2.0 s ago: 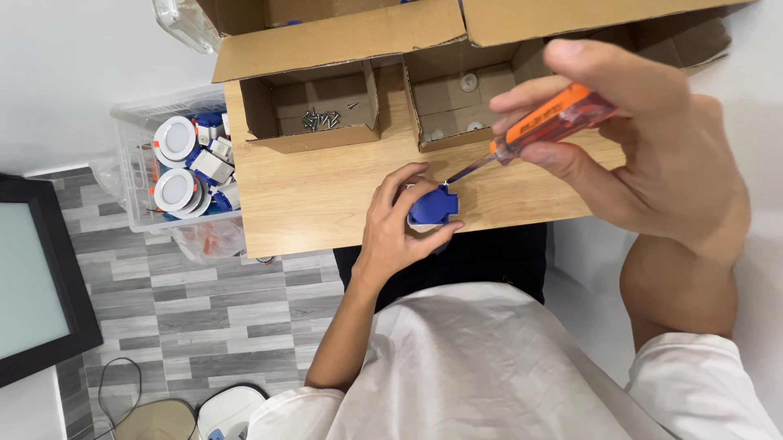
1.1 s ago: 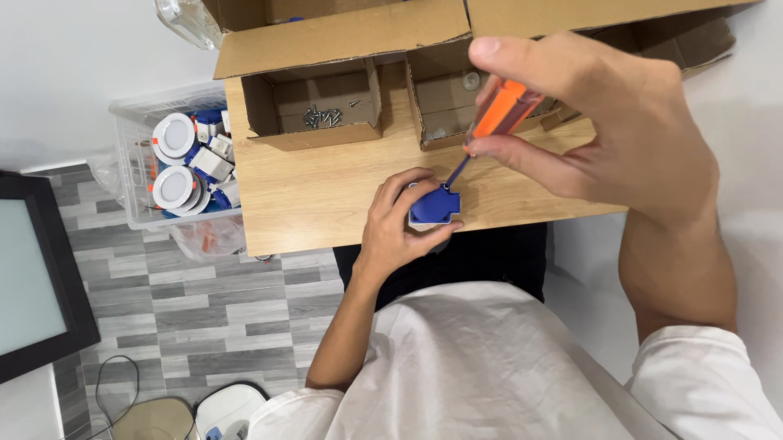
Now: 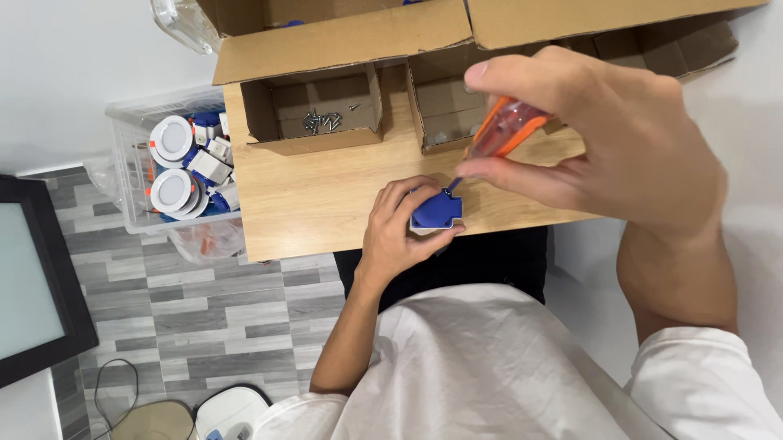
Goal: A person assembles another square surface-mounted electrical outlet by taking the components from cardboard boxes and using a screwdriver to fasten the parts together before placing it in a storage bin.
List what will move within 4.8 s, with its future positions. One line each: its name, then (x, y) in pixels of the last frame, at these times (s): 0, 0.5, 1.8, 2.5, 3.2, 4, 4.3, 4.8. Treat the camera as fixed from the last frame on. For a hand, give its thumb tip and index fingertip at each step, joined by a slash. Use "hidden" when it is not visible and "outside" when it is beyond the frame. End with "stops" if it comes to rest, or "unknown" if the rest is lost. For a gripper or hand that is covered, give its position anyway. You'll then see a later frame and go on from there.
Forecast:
orange-handled screwdriver: (495, 137) (489, 152) (498, 156) (486, 159) (488, 160) (485, 191) (486, 169) (480, 163)
right hand: (455, 160)/(482, 83) (466, 161)/(461, 102) (499, 169)/(461, 98) (430, 194)/(461, 107) (442, 182)/(461, 112) (499, 202)/(444, 165) (440, 185)/(462, 127) (484, 177)/(438, 125)

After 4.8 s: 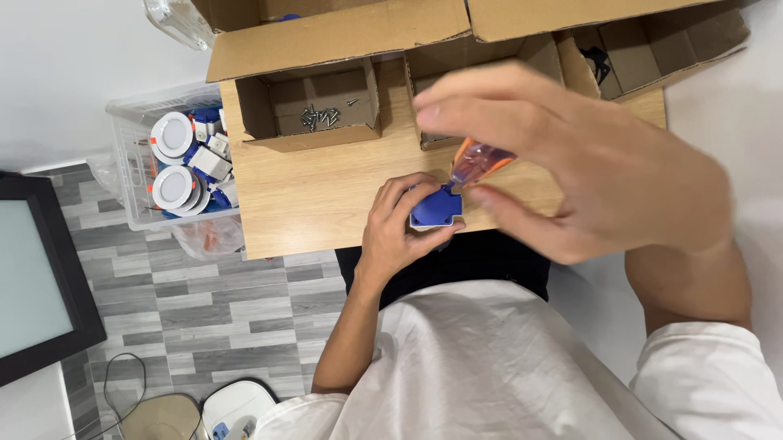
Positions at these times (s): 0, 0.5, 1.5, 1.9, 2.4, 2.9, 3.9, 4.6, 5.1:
orange-handled screwdriver: (477, 161) (477, 165) (467, 183) (468, 187) (474, 177) (514, 172) (426, 89) (556, 159) (560, 200)
small silver screw: hidden hidden hidden hidden hidden hidden (335, 86) (380, 158) (390, 213)
left hand: (463, 221)/(437, 186) (464, 223)/(436, 186) (464, 223)/(438, 186) (465, 223)/(438, 185) (469, 215)/(433, 184) (471, 216)/(434, 186) (467, 216)/(437, 184) (399, 206)/(378, 179) (403, 216)/(402, 207)
right hand: (482, 175)/(432, 123) (430, 196)/(468, 137) (456, 204)/(430, 152) (483, 192)/(425, 144) (486, 184)/(462, 139) (508, 195)/(509, 140) (428, 102)/(462, 71) (635, 166)/(689, 142) (639, 201)/(687, 174)

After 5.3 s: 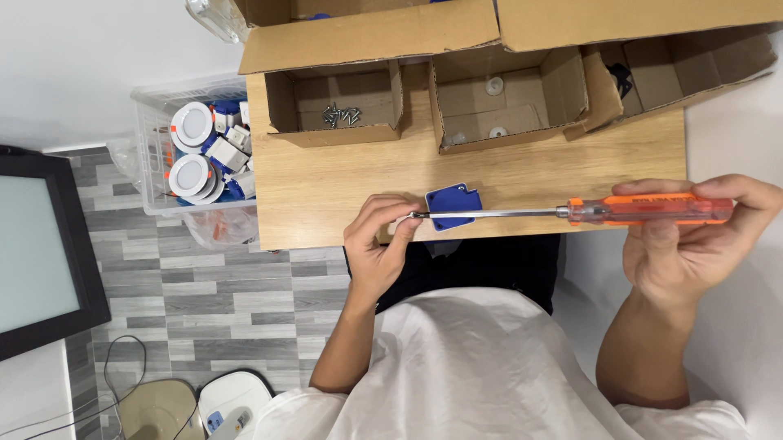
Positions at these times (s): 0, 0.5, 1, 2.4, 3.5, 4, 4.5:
orange-handled screwdriver: (580, 211) (584, 221) (600, 251) (556, 201) (551, 201) (555, 212) (539, 205)
small silver screw: (410, 216) (421, 229) (444, 255) (472, 212) stops
left hand: (419, 216)/(418, 209) (425, 230)/(421, 223) (462, 266)/(447, 250) (458, 232)/(458, 206) (467, 243)/(455, 191) stops
right hand: (661, 216)/(708, 195) (650, 229)/(704, 203) (667, 268)/(726, 232) (522, 236)/(581, 152) (507, 232)/(560, 155) (548, 234)/(548, 164) (522, 243)/(541, 164)

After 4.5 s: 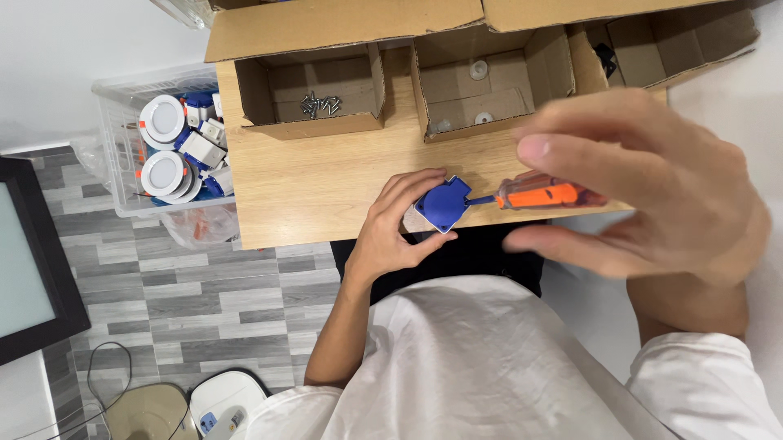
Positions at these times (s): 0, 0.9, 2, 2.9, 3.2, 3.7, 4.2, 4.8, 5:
orange-handled screwdriver: (533, 193) (533, 205) (530, 214) (526, 198) (525, 196) (522, 203) (519, 216) (523, 217) (520, 207)
right hand: (516, 233)/(536, 151) (556, 227)/(523, 173) (538, 231)/(527, 193) (546, 215)/(499, 160) (499, 223)/(508, 168) (552, 209)/(497, 181) (488, 228)/(500, 193) (528, 190)/(505, 192) (497, 238)/(505, 186)

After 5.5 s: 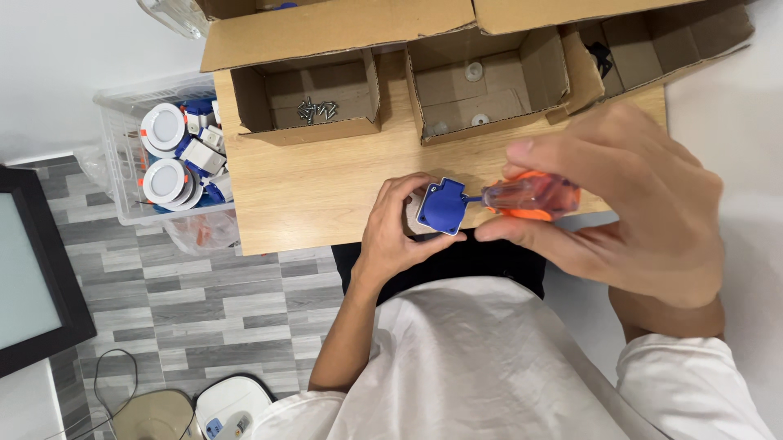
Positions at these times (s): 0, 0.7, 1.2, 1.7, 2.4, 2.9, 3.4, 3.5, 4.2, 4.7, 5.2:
orange-handled screwdriver: (521, 197) (570, 141) (435, 120) (425, 146) (451, 152) (544, 140) (555, 193) (555, 196) (567, 210) (613, 234) (599, 222)
small cardboard box of screws: (307, 98) (307, 98) (300, 110) (323, 153) (334, 162) (329, 132) (323, 133) stops
small silver screw: hidden hidden hidden hidden (336, 148) (356, 142) (363, 218) (365, 221) (401, 236) (455, 251) (454, 233)
left hand: (465, 239)/(431, 179) (316, 144)/(293, 126) (296, 156)/(305, 154) (322, 204)/(329, 202) (330, 211)/(338, 213) (328, 191)/(323, 186) (375, 219)/(363, 214) (373, 220)/(363, 216) (402, 237)/(401, 238) (452, 257)/(447, 216) (432, 235)/(455, 202)
right hand: (481, 220)/(517, 156) (681, 176)/(723, 94) (483, 144)/(509, 114) (465, 155)/(467, 143) (489, 170)/(509, 148) (625, 165)/(671, 124) (649, 197)/(684, 159) (648, 199)/(684, 160) (647, 212)/(684, 171) (719, 234)/(674, 194) (655, 231)/(627, 201)

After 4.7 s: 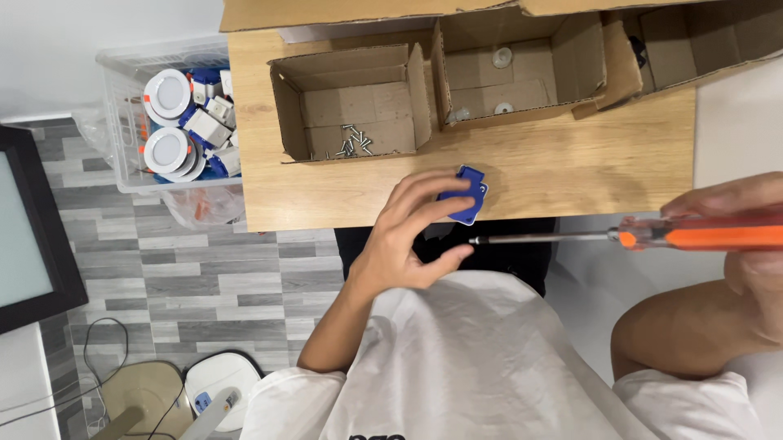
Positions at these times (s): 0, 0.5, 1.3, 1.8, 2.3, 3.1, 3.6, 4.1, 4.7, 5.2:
orange-handled screwdriver: (636, 235) (630, 220) (590, 233) (594, 231) (590, 232) (590, 235) (586, 236) (579, 244) (571, 242) (576, 246)
small silver screw: (469, 241) (474, 221) (477, 220) stops
left hand: (471, 245)/(470, 203) (448, 223)/(477, 189) (456, 224)/(473, 189) (457, 225)/(471, 188) (458, 224)/(472, 189) (459, 225)/(472, 189) (471, 227)/(473, 189) stops
right hand: (752, 242)/(705, 198) (692, 232)/(661, 200) (574, 273)/(652, 256) (598, 253)/(612, 210) (551, 247)/(594, 213) (578, 256)/(592, 197) (609, 258)/(617, 228) (550, 261)/(607, 219) (574, 266)/(575, 241) (544, 260)/(593, 244)

